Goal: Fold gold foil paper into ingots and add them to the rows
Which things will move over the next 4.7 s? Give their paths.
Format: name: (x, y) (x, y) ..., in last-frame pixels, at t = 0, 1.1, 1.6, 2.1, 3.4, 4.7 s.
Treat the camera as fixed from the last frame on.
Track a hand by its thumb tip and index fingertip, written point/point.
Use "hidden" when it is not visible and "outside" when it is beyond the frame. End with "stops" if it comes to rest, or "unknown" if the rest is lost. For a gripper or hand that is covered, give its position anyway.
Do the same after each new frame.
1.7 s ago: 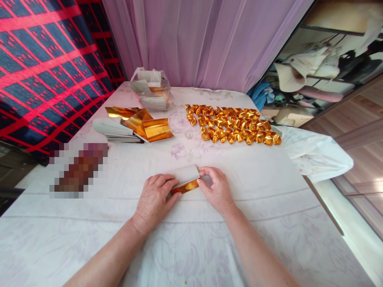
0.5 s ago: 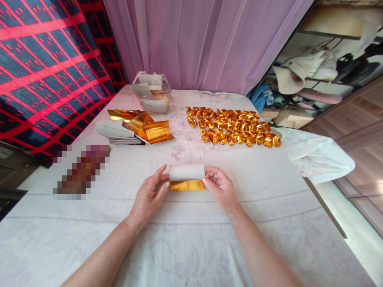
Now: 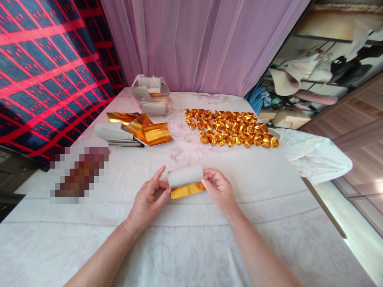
gold foil paper sheet with white backing: (187, 182) (186, 188) (180, 187) (182, 184) (186, 183) (185, 181)
left hand: (167, 188)/(165, 167) (166, 190)/(171, 189) (163, 189)/(166, 188) (168, 177)/(169, 178) (188, 184)/(184, 185) (184, 207)/(186, 188)
right hand: (202, 180)/(202, 173) (202, 181)/(200, 174) (194, 192)/(193, 192) (193, 194)/(193, 197) (198, 187)/(191, 185) (204, 189)/(195, 186)

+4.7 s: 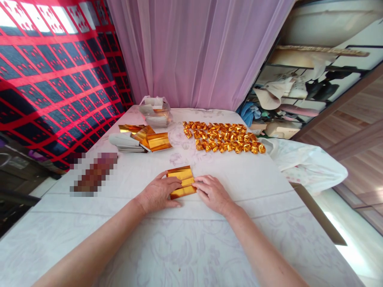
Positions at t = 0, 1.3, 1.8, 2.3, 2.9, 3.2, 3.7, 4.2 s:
left hand: (180, 204)/(183, 188) (173, 187)/(172, 189) (172, 187)/(174, 184) (183, 199)/(186, 189) (177, 192)/(178, 181) (170, 185)/(173, 182) (171, 185)/(173, 181) (171, 182)/(172, 183)
right hand: (199, 189)/(190, 186) (195, 181)/(194, 185) (194, 181)/(195, 186) (194, 181)/(195, 185) (194, 181)/(195, 185) (197, 179)/(196, 182) (195, 180)/(191, 179) (201, 181)/(191, 176)

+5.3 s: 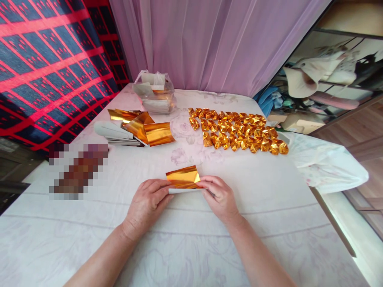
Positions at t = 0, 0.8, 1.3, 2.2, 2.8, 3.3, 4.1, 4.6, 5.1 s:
gold foil paper sheet with white backing: (184, 179) (184, 181) (188, 183) (188, 189) (187, 192) (187, 186) (184, 184) (188, 183) (188, 182)
left hand: (172, 194)/(173, 190) (169, 190)/(170, 181) (168, 189)/(170, 189) (172, 192)/(173, 188) (171, 191)/(172, 185) (170, 190)/(172, 178) (161, 189)/(168, 187) (176, 200)/(178, 188) (175, 200)/(178, 194)
right hand: (203, 186)/(195, 185) (205, 187)/(198, 186) (204, 187)/(201, 188) (202, 192)/(206, 196) (201, 190)/(203, 194) (202, 185)/(202, 188) (206, 189)/(202, 193) (208, 191)/(198, 191) (204, 196)/(195, 193)

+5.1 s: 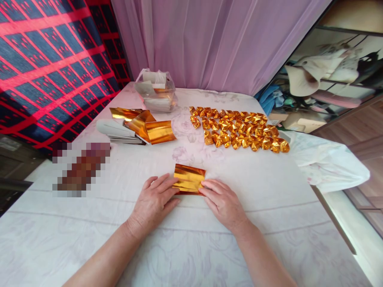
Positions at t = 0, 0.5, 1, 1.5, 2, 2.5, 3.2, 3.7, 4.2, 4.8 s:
gold foil paper sheet with white backing: (189, 180) (189, 178) (189, 176) (189, 176) (189, 179) (189, 184) (191, 182) (193, 182) (196, 194) (202, 197)
left hand: (176, 198)/(179, 192) (177, 190)/(177, 189) (175, 187)/(179, 182) (175, 188)/(177, 181) (181, 192)/(178, 188) (174, 189)/(177, 188) (173, 184)/(175, 182) (181, 176)/(178, 174) (192, 177)/(192, 177) (200, 178)/(208, 165)
right hand: (205, 194)/(196, 191) (203, 189)/(200, 191) (202, 186)/(202, 191) (201, 186)/(203, 191) (205, 185)/(203, 191) (203, 187)/(200, 182) (204, 186)/(202, 178) (211, 186)/(212, 170) (216, 188)/(218, 169) (220, 191)/(213, 173)

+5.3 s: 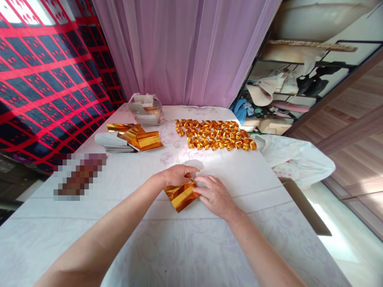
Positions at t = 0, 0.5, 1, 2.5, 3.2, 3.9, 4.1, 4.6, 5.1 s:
gold foil paper sheet with white backing: (183, 195) (181, 191) (180, 188) (182, 191) (182, 193) (181, 190) (180, 189) (181, 182) (180, 187)
left hand: (188, 181)/(200, 173) (173, 186)/(175, 174) (168, 180)/(172, 174) (169, 189)/(167, 180) (170, 190)/(167, 180) (169, 182)/(167, 184) (167, 181)/(166, 183) (163, 183)/(168, 179) (161, 194)/(168, 189)
right hand: (201, 192)/(192, 192) (197, 194)/(191, 194) (194, 198)/(188, 197) (197, 186)/(193, 180) (196, 185)/(194, 184) (195, 180)/(193, 176) (195, 180)/(193, 180) (200, 184)/(191, 182) (199, 193)/(186, 190)

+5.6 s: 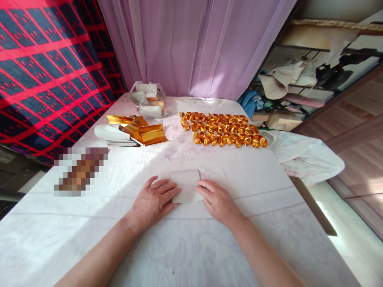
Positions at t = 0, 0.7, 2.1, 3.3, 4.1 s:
gold foil paper sheet with white backing: (186, 186) (185, 182) (186, 182) (188, 184) (194, 185)
left hand: (175, 202)/(181, 191) (174, 191)/(175, 192) (172, 188)/(171, 185) (176, 190)/(175, 192) (179, 188)/(179, 187)
right hand: (208, 195)/(193, 189) (200, 186)/(198, 189) (199, 186)/(200, 189) (202, 183)/(199, 181) (210, 182)/(206, 177)

